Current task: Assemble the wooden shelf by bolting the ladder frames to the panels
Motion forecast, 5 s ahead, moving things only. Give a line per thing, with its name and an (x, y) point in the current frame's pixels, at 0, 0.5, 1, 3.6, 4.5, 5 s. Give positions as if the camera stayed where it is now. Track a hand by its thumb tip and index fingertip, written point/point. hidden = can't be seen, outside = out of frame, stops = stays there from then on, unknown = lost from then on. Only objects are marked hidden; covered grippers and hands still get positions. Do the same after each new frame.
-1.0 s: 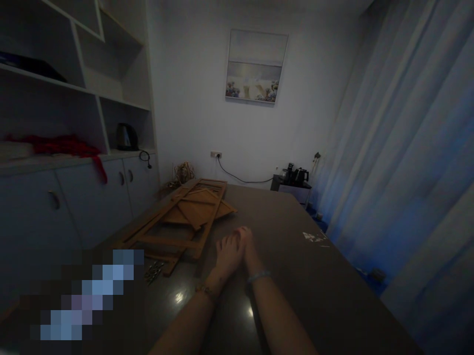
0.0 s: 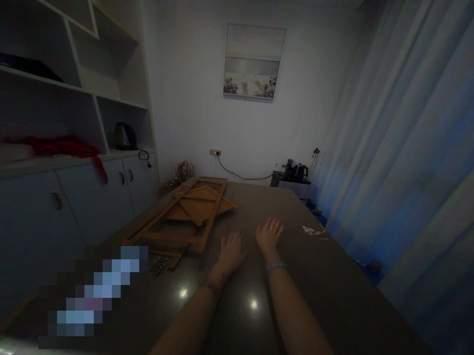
wooden ladder frame: (197, 201) (197, 201) (197, 201) (235, 160) (344, 173) (358, 240)
right hand: (260, 227)/(270, 220) (296, 242)/(305, 238) (324, 255)/(327, 252) (259, 206)/(249, 215) (319, 247)/(314, 244) outside

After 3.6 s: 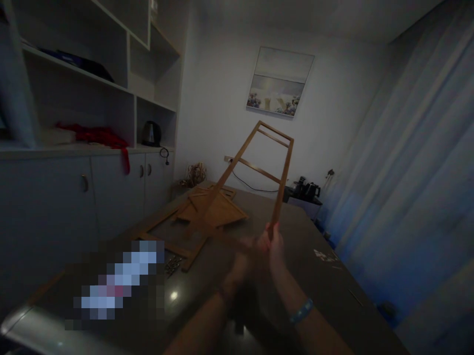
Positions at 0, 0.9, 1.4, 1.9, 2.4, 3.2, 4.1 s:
wooden ladder frame: (258, 172) (374, 204) (388, 276) (326, 287) (316, 287) (299, 285) (304, 288)
right hand: (279, 221)/(266, 228) (345, 276)/(336, 271) outside unknown

